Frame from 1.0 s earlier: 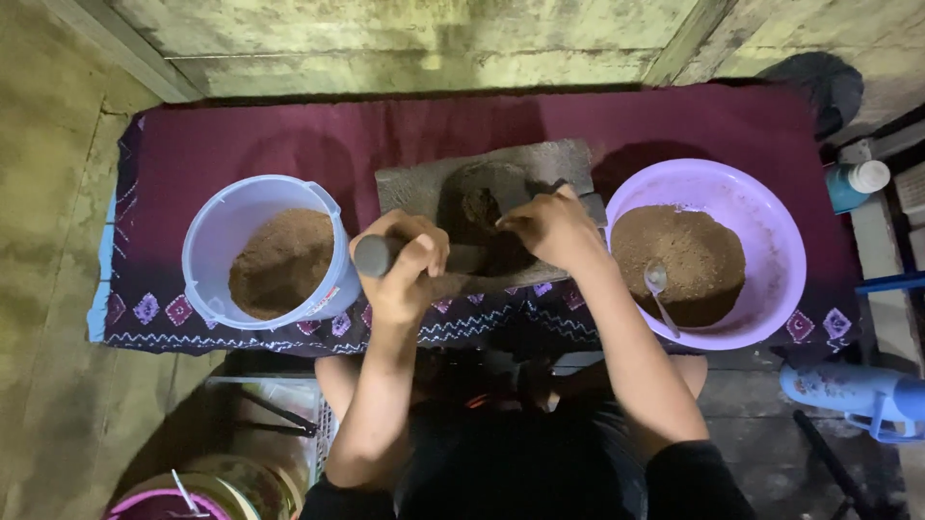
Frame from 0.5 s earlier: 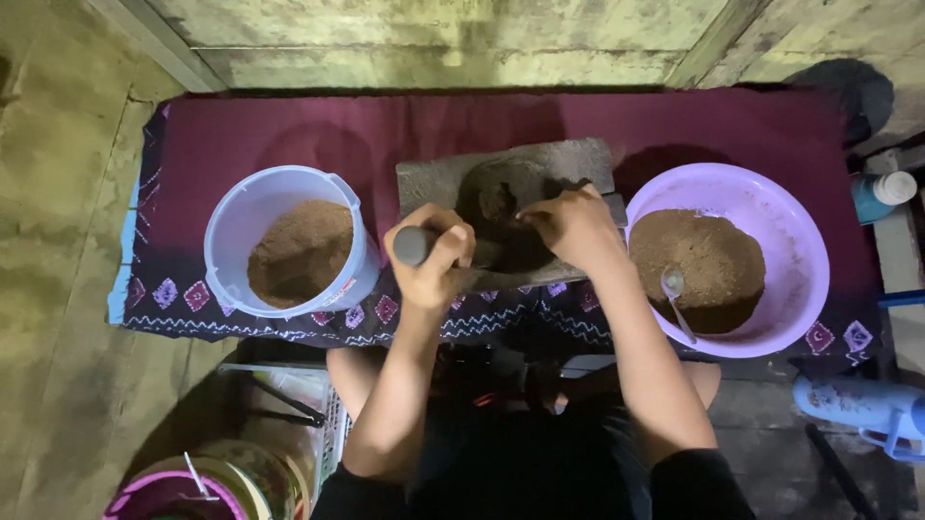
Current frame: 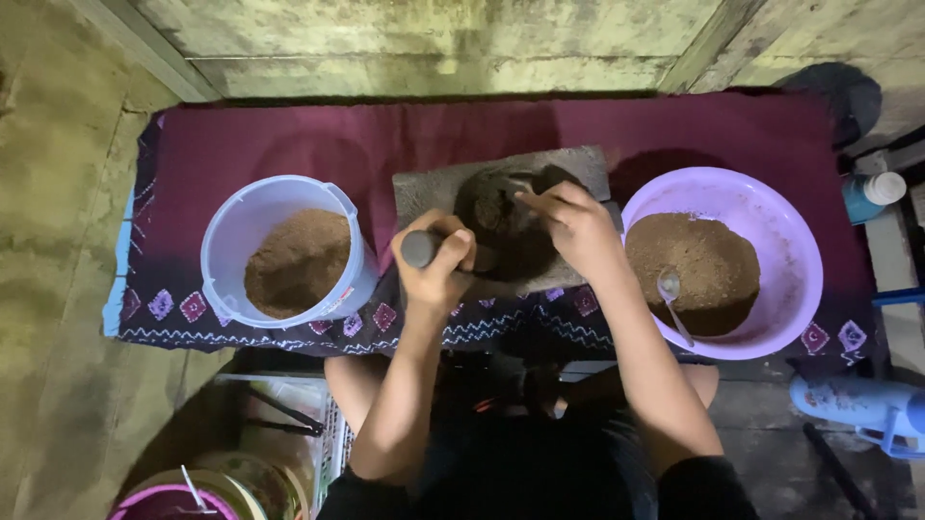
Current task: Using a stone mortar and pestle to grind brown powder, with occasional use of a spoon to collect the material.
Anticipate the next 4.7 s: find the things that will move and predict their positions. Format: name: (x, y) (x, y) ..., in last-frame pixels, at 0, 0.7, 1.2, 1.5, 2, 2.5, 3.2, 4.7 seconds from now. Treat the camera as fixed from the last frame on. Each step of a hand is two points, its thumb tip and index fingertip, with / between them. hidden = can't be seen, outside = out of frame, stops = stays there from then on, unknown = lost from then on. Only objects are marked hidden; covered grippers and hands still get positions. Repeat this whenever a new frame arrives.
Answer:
small metal spoon: (515, 189) (507, 225) (516, 212) (511, 204) (510, 214) (508, 215) (513, 190) (509, 202)
left hand: (471, 231)/(464, 254) (476, 248)/(467, 272) (479, 232)/(469, 261) (490, 240)/(483, 259) (483, 235)/(474, 255) (483, 241)/(471, 264) (494, 234)/(485, 251) (492, 242)/(483, 256)
right hand: (535, 209)/(528, 207) (516, 228)/(516, 230) (522, 216)/(519, 215) (523, 204)/(518, 202) (521, 217)/(521, 218) (519, 221)/(522, 221) (534, 201)/(516, 191) (519, 200)/(516, 199)

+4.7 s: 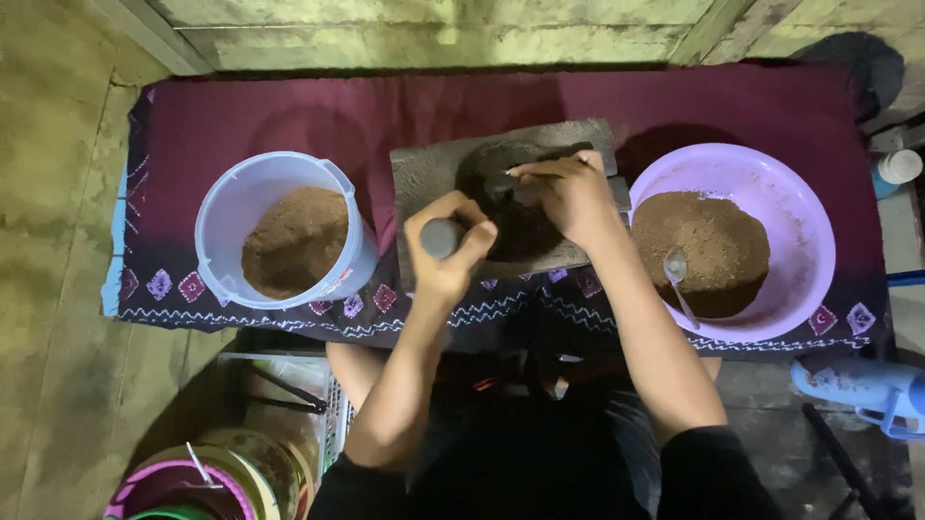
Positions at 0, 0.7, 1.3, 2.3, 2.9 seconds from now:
dark stone pestle: (447, 237) (441, 240) (425, 246) (430, 238) (427, 233)
small metal spoon: (513, 179) (512, 183) (516, 196) stops
left hand: (495, 222)/(485, 236) (493, 225)/(483, 243) (477, 224)/(467, 243) (482, 224)/(473, 239) (474, 226)/(469, 244)
right hand: (523, 177)/(520, 176) (527, 184)/(520, 184) (522, 185)/(526, 196) (523, 191)/(522, 194) (524, 186)/(513, 199)

